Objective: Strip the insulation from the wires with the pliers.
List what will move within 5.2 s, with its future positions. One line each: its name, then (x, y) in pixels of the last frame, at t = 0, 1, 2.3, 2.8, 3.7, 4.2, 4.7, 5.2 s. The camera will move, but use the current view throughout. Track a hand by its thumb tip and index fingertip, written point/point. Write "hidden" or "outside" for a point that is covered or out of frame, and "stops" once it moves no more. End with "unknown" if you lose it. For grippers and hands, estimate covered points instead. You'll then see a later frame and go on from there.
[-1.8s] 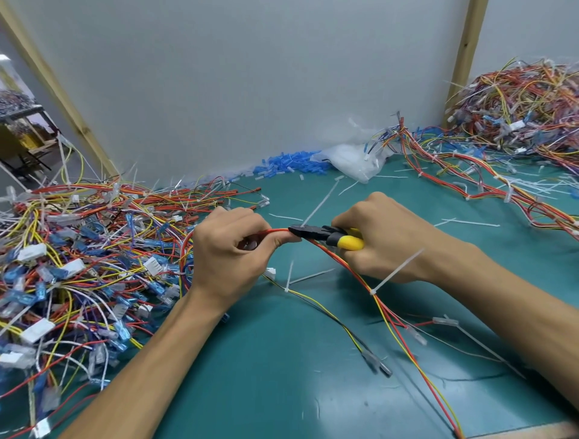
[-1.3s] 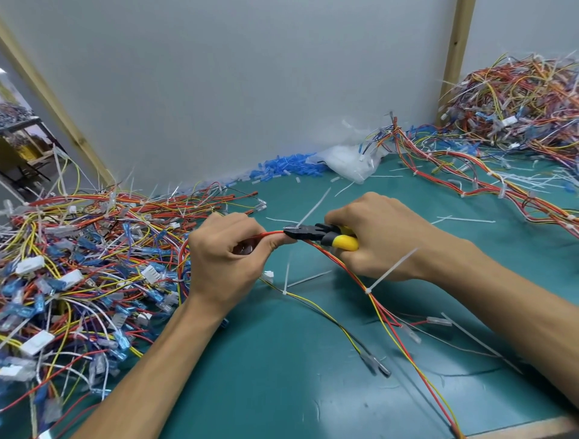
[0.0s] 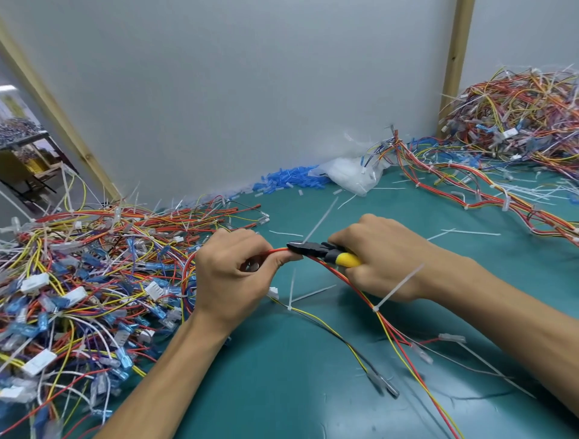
left hand: (292, 243)/(268, 263) (285, 237)/(264, 261) (304, 256)/(294, 244) (305, 245)/(291, 244) (307, 257)/(287, 246) (294, 261)/(283, 246) (297, 260)/(287, 247) (282, 252)/(287, 245)

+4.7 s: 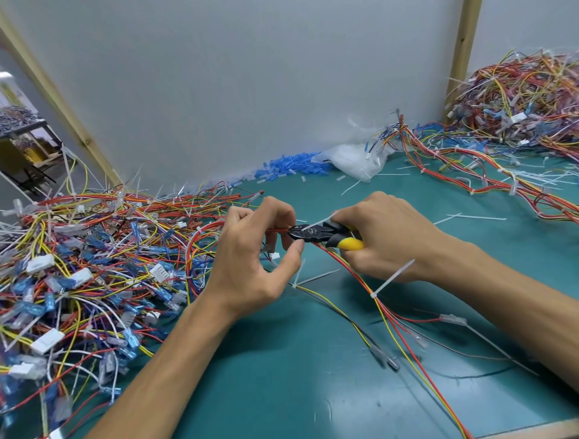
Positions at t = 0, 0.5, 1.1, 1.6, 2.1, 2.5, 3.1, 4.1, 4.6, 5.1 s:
yellow-handled cutting pliers: (334, 236) (334, 236) (338, 222) (341, 215) (344, 226) (344, 228) (343, 229) (340, 238) (339, 237) (340, 229)
red and yellow wire harness: (324, 249) (325, 247) (314, 219) (319, 225) (321, 230) (323, 233) (322, 233) (320, 246) (318, 243) (317, 236)
left hand: (303, 241)/(292, 229) (287, 234)/(292, 228) (278, 212)/(285, 215) (282, 214)/(279, 226) (282, 218)/(279, 230) (284, 222)/(285, 231) (290, 222)/(287, 231) (284, 214)/(283, 224) (282, 210)/(282, 224) (272, 208)/(273, 223)
right hand: (345, 242)/(355, 238) (343, 241)/(357, 237) (324, 249)/(346, 245) (328, 244)/(349, 248) (337, 241)/(352, 242) (337, 249)/(362, 245) (333, 253)/(354, 250) (329, 256)/(364, 251) (332, 266)/(364, 252) (331, 249)/(355, 243)

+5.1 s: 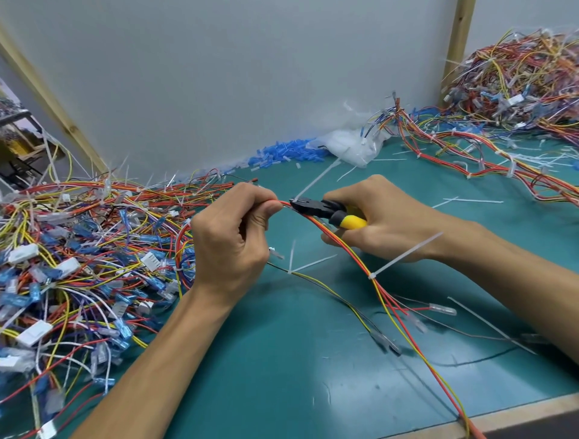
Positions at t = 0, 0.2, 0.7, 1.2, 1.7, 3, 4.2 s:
yellow-handled cutting pliers: (337, 214) (339, 216) (341, 216) (339, 217) (355, 173) (363, 185) (358, 197)
red and yellow wire harness: (313, 220) (311, 224) (313, 223) (313, 220) (297, 199) (264, 170) (296, 178)
left hand: (266, 192)/(268, 207) (268, 193)/(268, 209) (269, 193)/(269, 209) (266, 191)/(268, 208) (251, 187)/(254, 201) (222, 174)/(225, 197) (289, 198)/(292, 139)
right hand: (328, 234)/(352, 227) (340, 229)/(362, 227) (364, 237)/(371, 219) (360, 239)/(369, 221) (356, 213)/(372, 200) (356, 201)/(384, 191) (359, 219)/(386, 207)

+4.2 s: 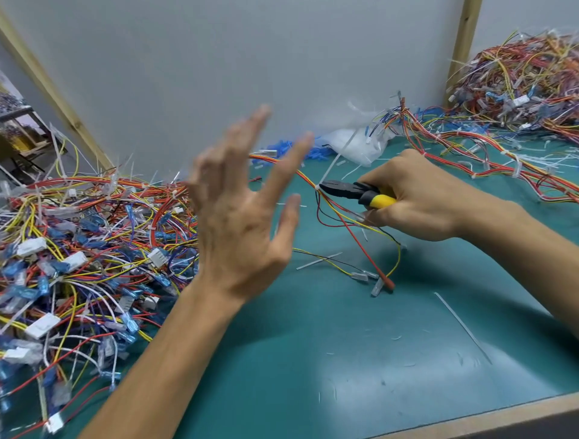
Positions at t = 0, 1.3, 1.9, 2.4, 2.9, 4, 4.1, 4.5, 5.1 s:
yellow-handled cutting pliers: (365, 195) (357, 208) (362, 208) (362, 208) (360, 211) (357, 205) (358, 204) (357, 211) (356, 216)
red and yellow wire harness: (303, 176) (307, 210) (304, 210) (307, 212) stops
left hand: (297, 195)/(301, 136) (289, 204)/(296, 212) (284, 203)/(298, 207) (283, 204)/(298, 207) (287, 206)/(303, 208) (287, 208)/(302, 208) (288, 208)/(302, 209) (285, 203)/(299, 208) (288, 207)/(301, 212)
right hand: (366, 217)/(393, 205) (364, 216)/(383, 217) (362, 225)/(381, 220) (359, 230)/(375, 224) (363, 228)/(379, 226) (357, 216)/(378, 212) (357, 218)/(376, 216) (365, 218)/(377, 216) (363, 220)/(382, 223)

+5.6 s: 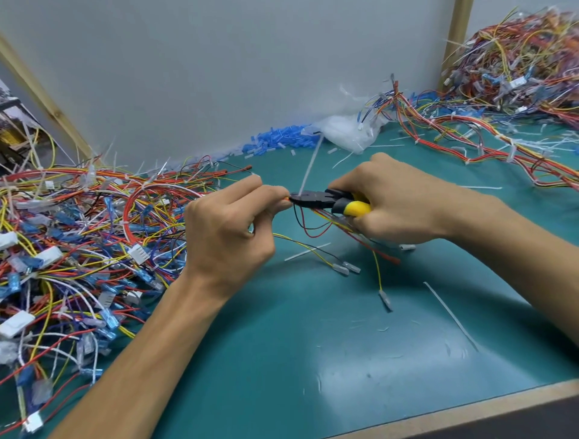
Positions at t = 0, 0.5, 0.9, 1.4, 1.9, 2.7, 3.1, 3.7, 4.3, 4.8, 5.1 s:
left hand: (273, 186)/(278, 195) (277, 189)/(277, 196) (278, 195)/(278, 209) (276, 201)/(278, 212) (276, 203)/(284, 212) (274, 201)/(279, 210) (272, 202)/(278, 212) (276, 200)/(280, 211) (273, 198)/(278, 208) stops
right hand: (354, 211)/(363, 210) (353, 210)/(364, 210) (353, 206)/(363, 205) (359, 216)/(362, 209) (370, 214)/(357, 215) (351, 215)/(358, 214) (358, 221)/(350, 215) (349, 217)/(359, 215) (353, 216)/(356, 213) (355, 209)/(364, 205) (362, 209)/(370, 201)

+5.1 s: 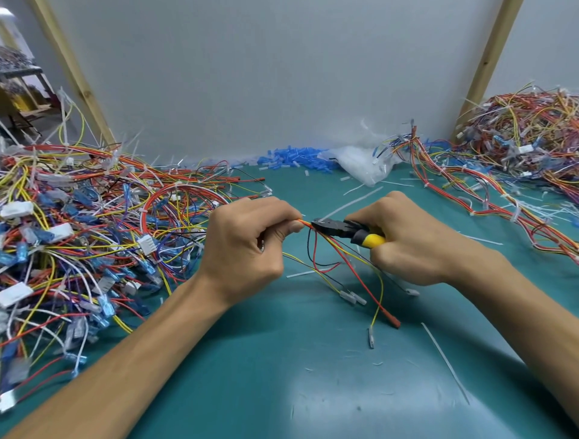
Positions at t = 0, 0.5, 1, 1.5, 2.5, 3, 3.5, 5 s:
yellow-handled cutting pliers: (357, 234) (356, 233) (354, 232) (358, 232) (358, 234) (362, 220) (372, 203) (362, 223)
red and yellow wire harness: (308, 224) (308, 222) (306, 221) (308, 224) (308, 223) (307, 214) (304, 204) (312, 220)
left hand: (291, 212)/(292, 226) (290, 211)/(291, 223) (290, 210)/(290, 222) (291, 212)/(292, 224) (290, 213)/(290, 224) (291, 210)/(291, 220) (291, 206)/(291, 219) (303, 220)/(301, 235)
right hand: (372, 240)/(381, 234) (373, 243)/(388, 236) (367, 240)/(379, 238) (369, 239)/(380, 238) (378, 248)/(386, 235) (375, 230)/(385, 226) (392, 220)/(400, 211) (385, 233)/(386, 230)

